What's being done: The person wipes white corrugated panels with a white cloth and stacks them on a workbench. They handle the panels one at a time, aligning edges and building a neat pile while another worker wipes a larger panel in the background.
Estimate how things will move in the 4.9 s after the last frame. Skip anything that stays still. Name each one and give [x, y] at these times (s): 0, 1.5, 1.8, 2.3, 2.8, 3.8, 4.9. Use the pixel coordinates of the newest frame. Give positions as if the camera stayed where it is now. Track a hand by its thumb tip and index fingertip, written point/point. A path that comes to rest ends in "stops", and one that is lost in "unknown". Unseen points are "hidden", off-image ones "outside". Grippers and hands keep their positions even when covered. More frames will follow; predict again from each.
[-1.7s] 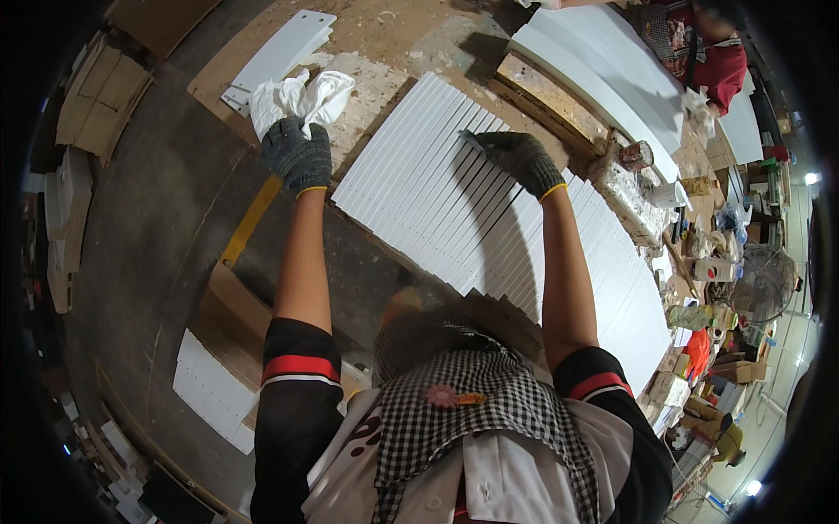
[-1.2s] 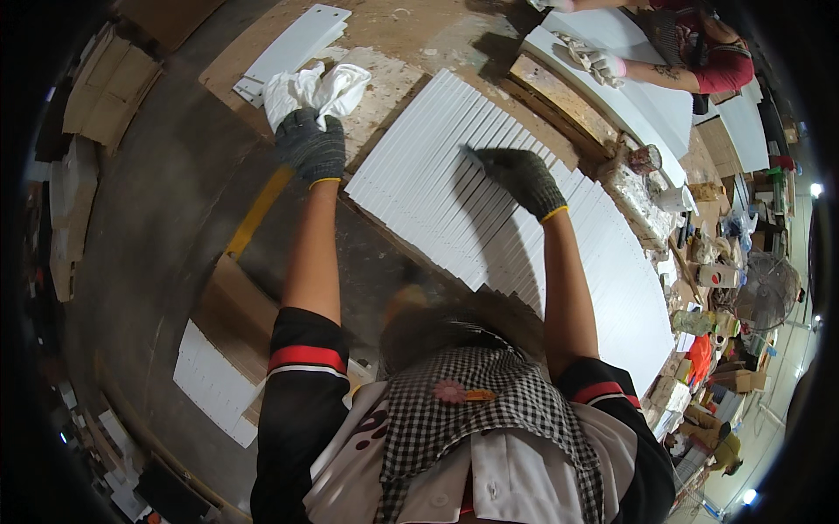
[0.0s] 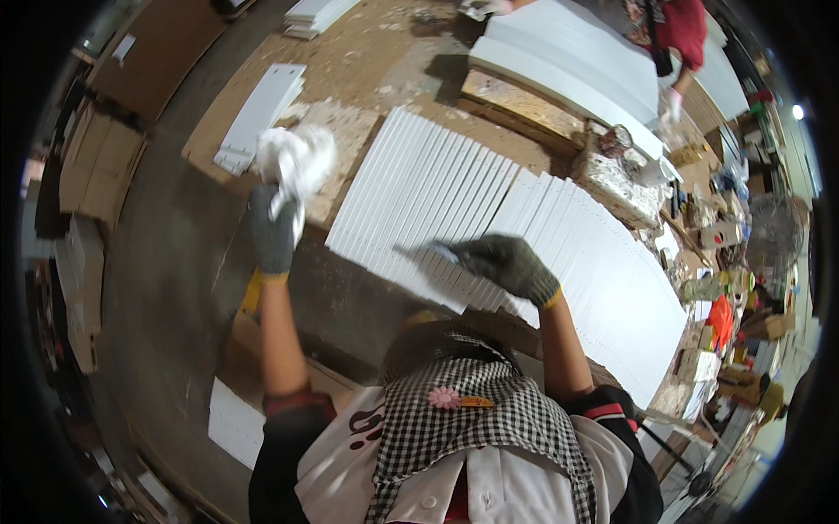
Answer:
white cloth: [296, 160] [620, 352] [646, 218] [577, 229] [583, 253] stops
small metal scraper blade: [444, 252] [639, 427] [656, 372] [671, 361] [660, 378] [665, 339] [663, 334]
left hand: [294, 199]/[288, 195] [592, 344]/[614, 345] [632, 225]/[636, 213] [556, 258]/[561, 235] [594, 299]/[608, 272] [624, 392]/[640, 382] [638, 396]/[647, 389]
right hand: [467, 266]/[459, 252] [629, 435]/[633, 424] [655, 379]/[653, 373] [665, 365]/[662, 355] [653, 381]/[654, 372] [669, 351]/[669, 337] [667, 347]/[666, 333]

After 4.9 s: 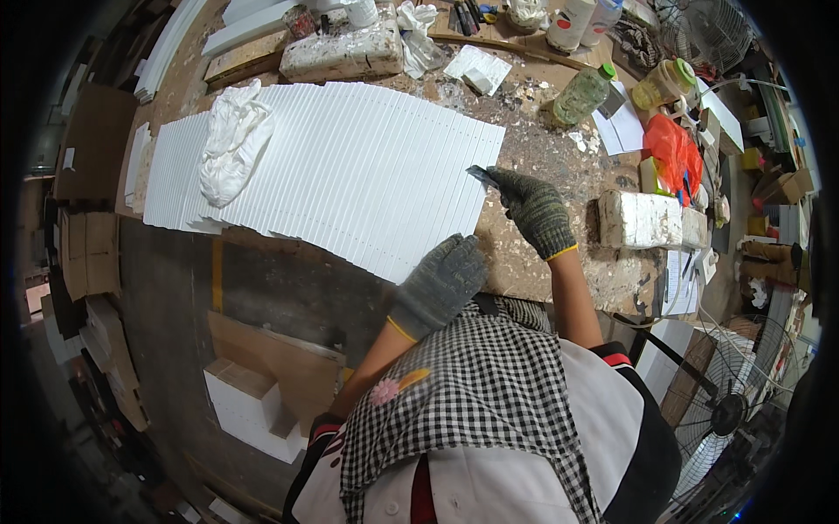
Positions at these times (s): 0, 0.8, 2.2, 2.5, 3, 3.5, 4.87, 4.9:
small metal scraper blade: [481, 176] [485, 158] [497, 129] [494, 143] [494, 134] [490, 149] [470, 210] [467, 222]
left hand: [468, 283]/[483, 269] [466, 281]/[482, 267] [472, 283]/[483, 255] [472, 284]/[484, 259] [466, 278]/[476, 249] [472, 279]/[486, 251] [464, 299]/[396, 248] [464, 299]/[396, 248]
right hand: [503, 193]/[491, 173] [507, 178]/[495, 160] [517, 142]/[507, 129] [519, 153]/[505, 136] [517, 152]/[503, 136] [512, 164]/[500, 148] [496, 231]/[479, 211] [496, 237]/[476, 218]

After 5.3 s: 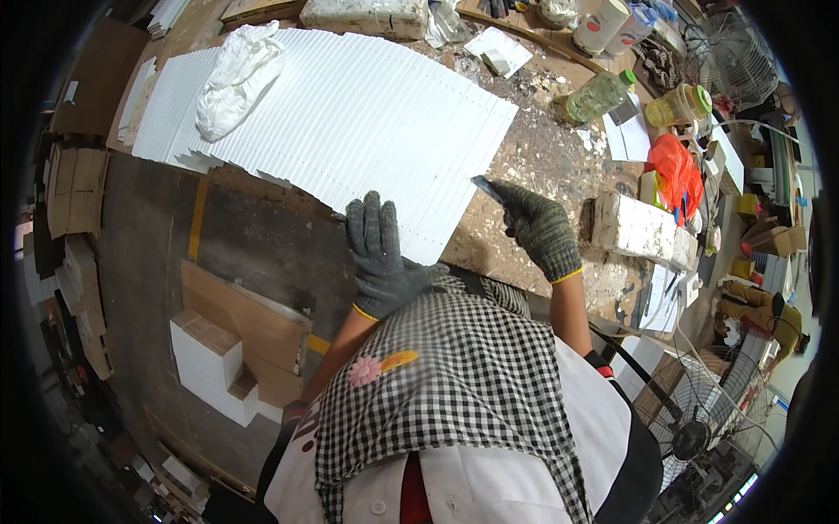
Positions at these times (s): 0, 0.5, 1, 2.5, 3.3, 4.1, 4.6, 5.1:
small metal scraper blade: [485, 187] [463, 220] [459, 218] [403, 218] [388, 212] [436, 135] [440, 106] [435, 122]
right hand: [508, 208]/[497, 182] [491, 247]/[477, 217] [494, 228]/[476, 200] [425, 246]/[414, 211] [409, 233]/[397, 201] [462, 140]/[460, 135] [463, 115]/[463, 109] [458, 134]/[452, 120]

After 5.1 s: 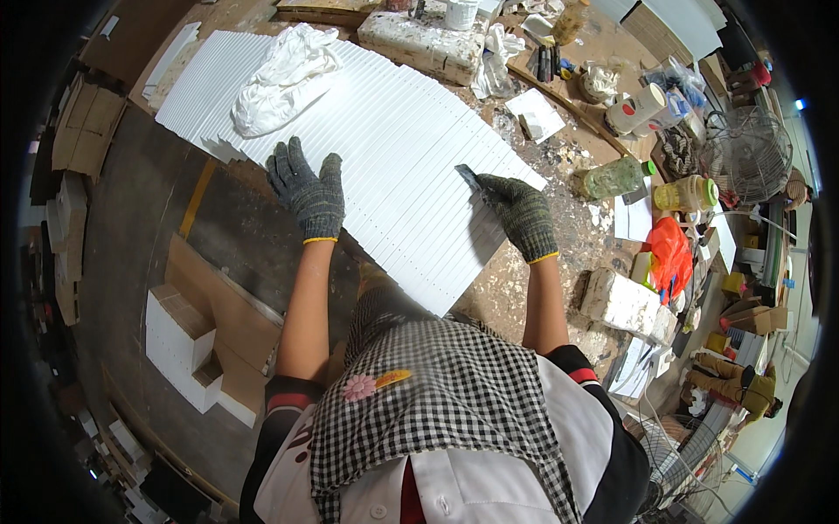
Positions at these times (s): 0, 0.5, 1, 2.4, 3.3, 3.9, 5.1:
small metal scraper blade: [468, 177] [466, 178] [438, 207] [500, 192] [486, 191] [500, 218] [552, 192]
left hand: [334, 158]/[293, 139] [335, 157]/[295, 139] [335, 157]/[295, 139] [331, 157]/[296, 140] [331, 159]/[298, 142] [330, 157]/[299, 142] [475, 288]/[467, 231]
right hand: [487, 194]/[483, 179] [485, 198]/[480, 182] [456, 227]/[449, 212] [520, 212]/[514, 195] [507, 207]/[502, 192] [516, 238]/[514, 222] [567, 212]/[563, 199]

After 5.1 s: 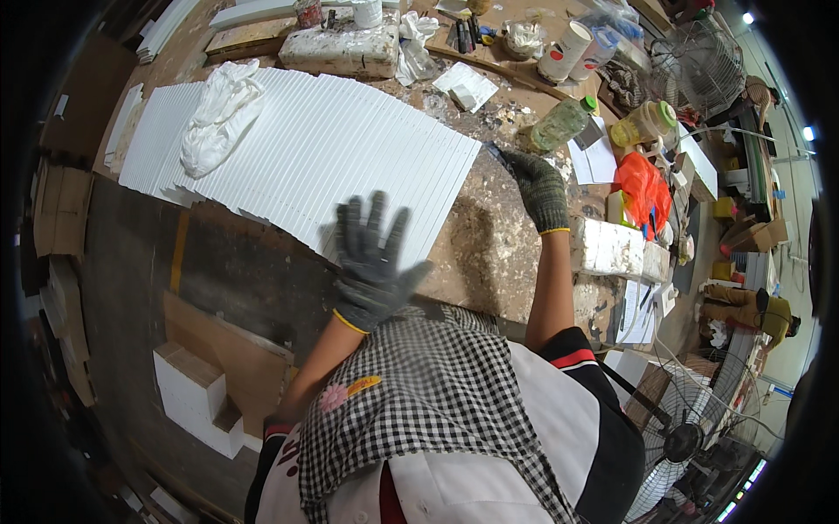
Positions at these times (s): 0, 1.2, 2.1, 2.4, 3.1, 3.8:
white cloth: [222, 117] [222, 117] [229, 103] [184, 116] stops
small metal scraper blade: [494, 153] [482, 170] [390, 169] [323, 169] [340, 164] [323, 170]
left hand: [430, 264]/[403, 208] [437, 273]/[423, 216] [219, 133]/[218, 129] [182, 148]/[175, 137] [184, 156]/[179, 142] [184, 155]/[178, 144]
right hand: [515, 169]/[507, 157] [501, 184]/[496, 173] [375, 200]/[377, 199] [326, 195]/[335, 173] [356, 184]/[348, 163] [344, 180]/[336, 166]

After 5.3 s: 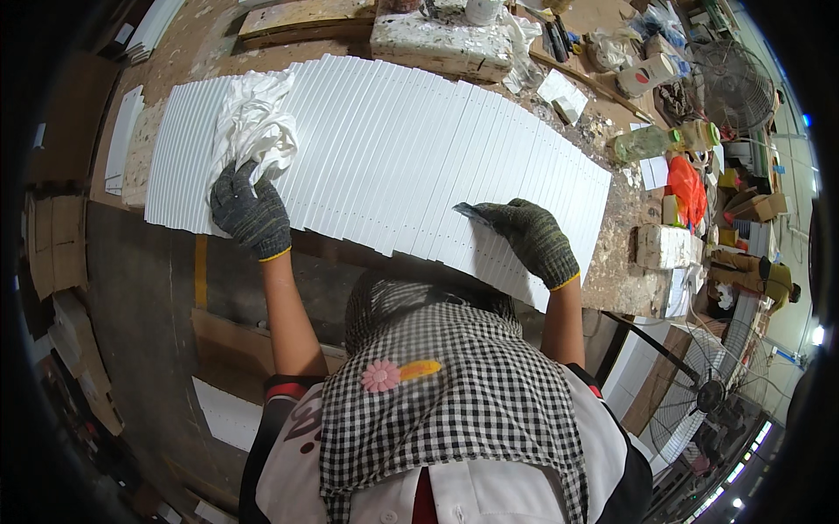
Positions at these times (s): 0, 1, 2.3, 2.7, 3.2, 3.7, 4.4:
white cloth: [256, 126] [255, 124] [256, 123] [257, 122] [241, 114] stops
small metal scraper blade: [468, 212] [478, 191] [455, 100] [443, 93] [416, 77] [401, 100] [498, 158]
left hand: [259, 177]/[250, 162] [258, 177]/[250, 163] [260, 174]/[249, 163] [259, 178]/[248, 164] [228, 164]/[219, 150] [233, 160]/[224, 147] [236, 158]/[227, 146]
right hand: [499, 225]/[486, 209] [507, 203]/[492, 187] [481, 113]/[468, 99] [466, 103]/[455, 93] [438, 86]/[430, 79] [424, 110]/[413, 101] [510, 161]/[494, 152]

